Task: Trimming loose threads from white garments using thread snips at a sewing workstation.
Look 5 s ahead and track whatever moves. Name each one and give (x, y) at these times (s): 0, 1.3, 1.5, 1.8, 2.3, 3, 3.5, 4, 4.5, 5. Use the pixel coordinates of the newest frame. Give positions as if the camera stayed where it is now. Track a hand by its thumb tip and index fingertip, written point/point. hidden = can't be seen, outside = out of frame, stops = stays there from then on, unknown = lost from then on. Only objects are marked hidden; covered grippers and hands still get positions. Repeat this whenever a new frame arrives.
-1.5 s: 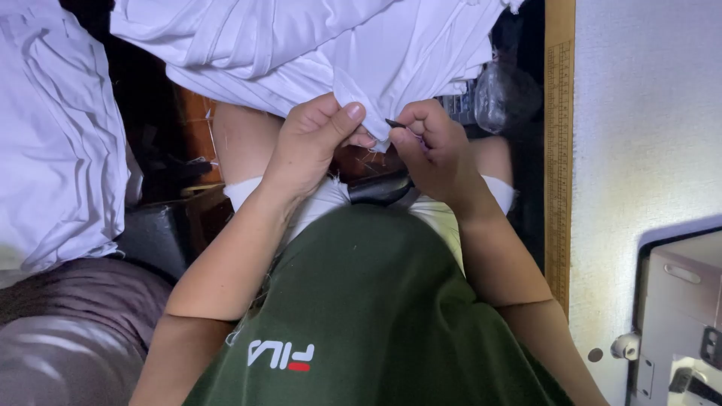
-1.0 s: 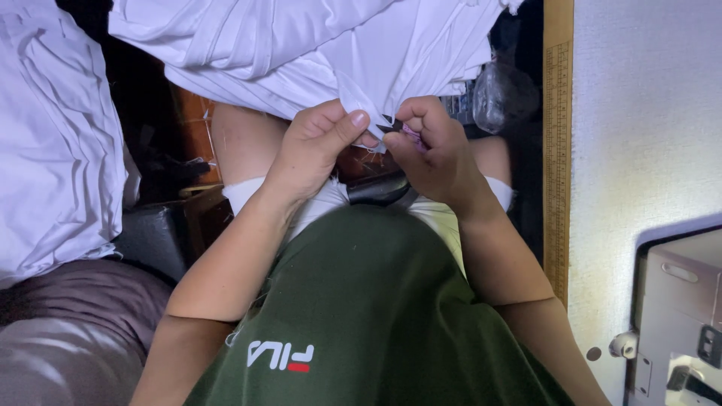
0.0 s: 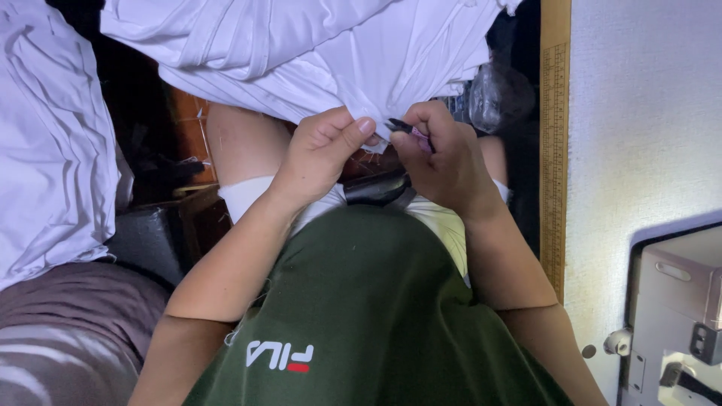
purple thread snips with black blades: (415, 133) (419, 132) (411, 128) (425, 121) (407, 135) (400, 138) (402, 138) (405, 139) (387, 125) (402, 95)
white garment: (393, 67) (382, 65) (381, 66) (382, 63) (387, 62) (382, 64) (386, 67) (386, 69) (375, 65) (378, 54)
left hand: (361, 125)/(377, 121) (376, 131)/(385, 139) (380, 129)/(387, 143) (363, 106)/(367, 126) (359, 107)/(365, 117) (362, 123)/(370, 126) (369, 126)/(370, 127) (371, 132)/(373, 135) (369, 132)/(372, 136) (355, 105)/(355, 117)
right hand: (399, 129)/(409, 126) (402, 132)/(415, 118) (381, 120)/(388, 103) (401, 112)/(402, 118) (395, 140)/(402, 126) (388, 140)/(396, 130) (392, 141)/(397, 127) (396, 141)/(397, 134) (370, 125)/(369, 118) (398, 90)/(395, 100)

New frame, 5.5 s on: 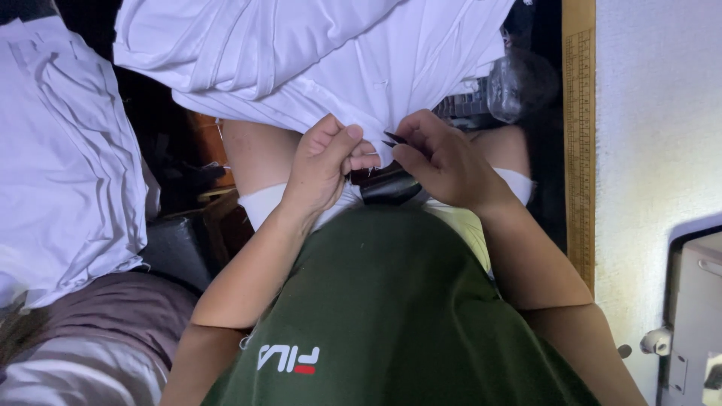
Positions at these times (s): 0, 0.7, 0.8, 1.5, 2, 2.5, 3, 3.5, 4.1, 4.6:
purple thread snips with black blades: (406, 145) (406, 144) (406, 143) (394, 137) (387, 133) (386, 131) (397, 116) (401, 109) (388, 128) (378, 121)
white garment: (395, 70) (394, 70) (392, 69) (384, 68) (383, 67) (385, 66) (385, 65) (388, 63) (392, 62) (387, 57)
left hand: (358, 128)/(362, 136) (361, 140)/(362, 144) (361, 138)/(363, 143) (360, 137)/(365, 142) (367, 138)/(372, 144) (370, 139)/(378, 141) (372, 136)/(377, 144) (354, 112)/(354, 130) (348, 124)/(350, 133) (351, 120)/(353, 131)
right hand: (401, 148)/(401, 139) (398, 140)/(392, 141) (397, 144)/(395, 141) (383, 138)/(385, 136) (376, 136)/(378, 137) (376, 135)/(381, 129) (377, 128)/(380, 96) (378, 101)/(373, 106) (383, 132)/(379, 122) (371, 122)/(363, 118)

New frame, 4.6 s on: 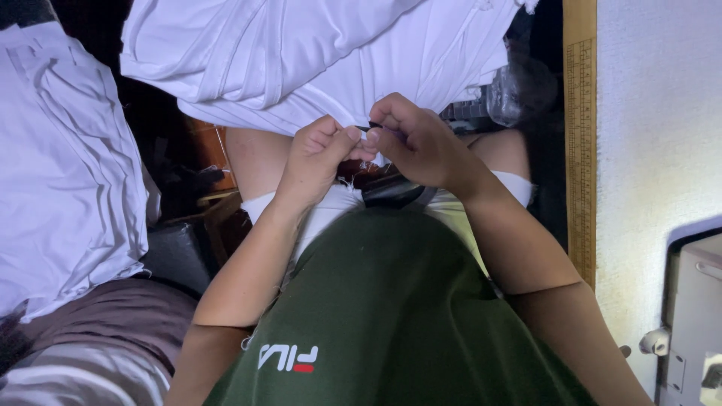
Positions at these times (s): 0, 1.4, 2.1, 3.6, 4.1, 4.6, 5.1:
purple thread snips with black blades: (386, 130) (364, 121) (355, 115) (435, 164) (436, 160) (440, 90) (400, 174)
white garment: (395, 67) (385, 63) (382, 61) (388, 76) (414, 67) (416, 96) (401, 85)
left hand: (359, 128)/(361, 139) (355, 136)/(365, 147) (357, 135)/(366, 144) (332, 119)/(336, 122) (388, 125)/(386, 132) (377, 123)/(360, 158) (358, 121)/(362, 138)
right hand: (379, 130)/(371, 127) (357, 118)/(361, 129) (352, 119)/(360, 122) (424, 181)/(421, 181) (395, 170)/(410, 129) (415, 85)/(408, 91) (395, 164)/(391, 155)

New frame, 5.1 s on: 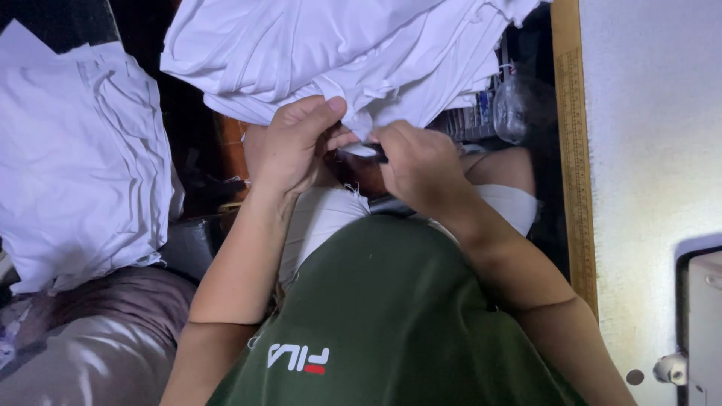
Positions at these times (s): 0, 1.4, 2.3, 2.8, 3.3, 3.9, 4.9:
purple thread snips with black blades: (381, 152) (424, 131) (436, 138) (429, 140) (408, 170) (446, 127) (429, 195)
white garment: (381, 70) (384, 76) (402, 77) (400, 78) (398, 77) (393, 82) hidden
left hand: (344, 102)/(347, 118) (376, 151)/(374, 129) (400, 145)/(388, 135) (378, 136)/(388, 143) (385, 149)/(388, 159) (387, 213)/(368, 225) unknown
right hand: (376, 142)/(373, 135) (400, 120)/(405, 132) (418, 126)/(418, 139) (409, 128)/(407, 145) (403, 140)/(390, 176) (430, 112)/(426, 122) (415, 203)/(418, 191)

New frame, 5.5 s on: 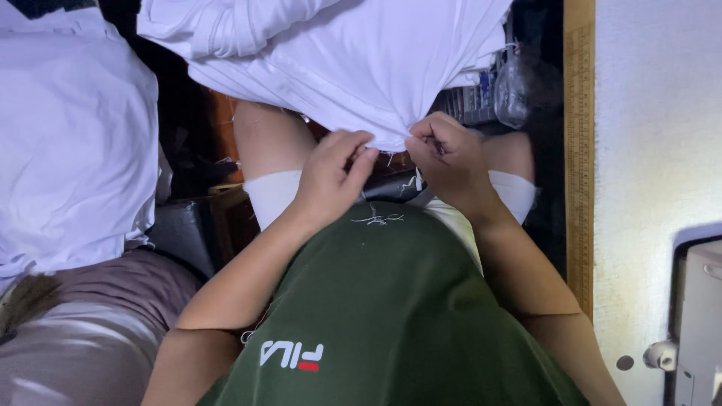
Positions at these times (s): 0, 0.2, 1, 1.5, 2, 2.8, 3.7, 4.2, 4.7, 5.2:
purple thread snips with black blades: (437, 147) (438, 140) (401, 150) (420, 152) (413, 131) (405, 153) (419, 149) (416, 142) (418, 147) (412, 207)
left hand: (374, 149)/(373, 136) (408, 158)/(401, 134) (370, 120)/(378, 140) (380, 124)/(383, 134) (374, 117)/(382, 124) (376, 119)/(381, 130) (367, 109)/(377, 110) (380, 114)/(389, 116) (385, 120)/(391, 121) (371, 115)/(383, 115)
right hand: (404, 136)/(408, 137) (405, 134)/(405, 141) (383, 136)/(393, 125) (400, 135)/(391, 137) (396, 136)/(405, 115) (396, 139)/(404, 143) (402, 151)/(415, 123) (401, 142)/(411, 121) (399, 148)/(408, 129) (408, 207)/(405, 188)

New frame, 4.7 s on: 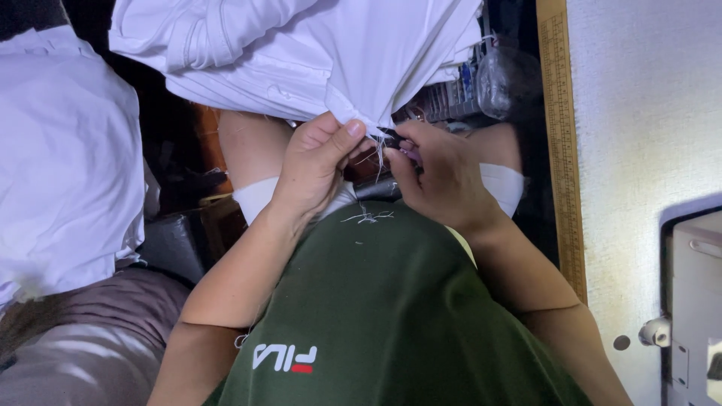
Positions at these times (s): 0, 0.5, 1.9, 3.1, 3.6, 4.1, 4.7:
purple thread snips with black blades: (404, 145) (403, 205) (431, 123) (430, 155) (401, 137) (419, 155) (387, 146)
white garment: (361, 62) (362, 62) (375, 50) (271, 24) stops
left hand: (369, 121)/(376, 121) (355, 117)/(367, 116) (378, 118)/(385, 124) (289, 1)/(280, 25) (336, 136)/(346, 152) (361, 139)/(361, 160) (356, 127)/(357, 134)
right hand: (386, 147)/(393, 128) (399, 206)/(395, 187) (413, 113)/(407, 119) (411, 148)/(428, 160) (380, 134)/(382, 146) (396, 145)/(394, 151) (368, 134)/(359, 127)

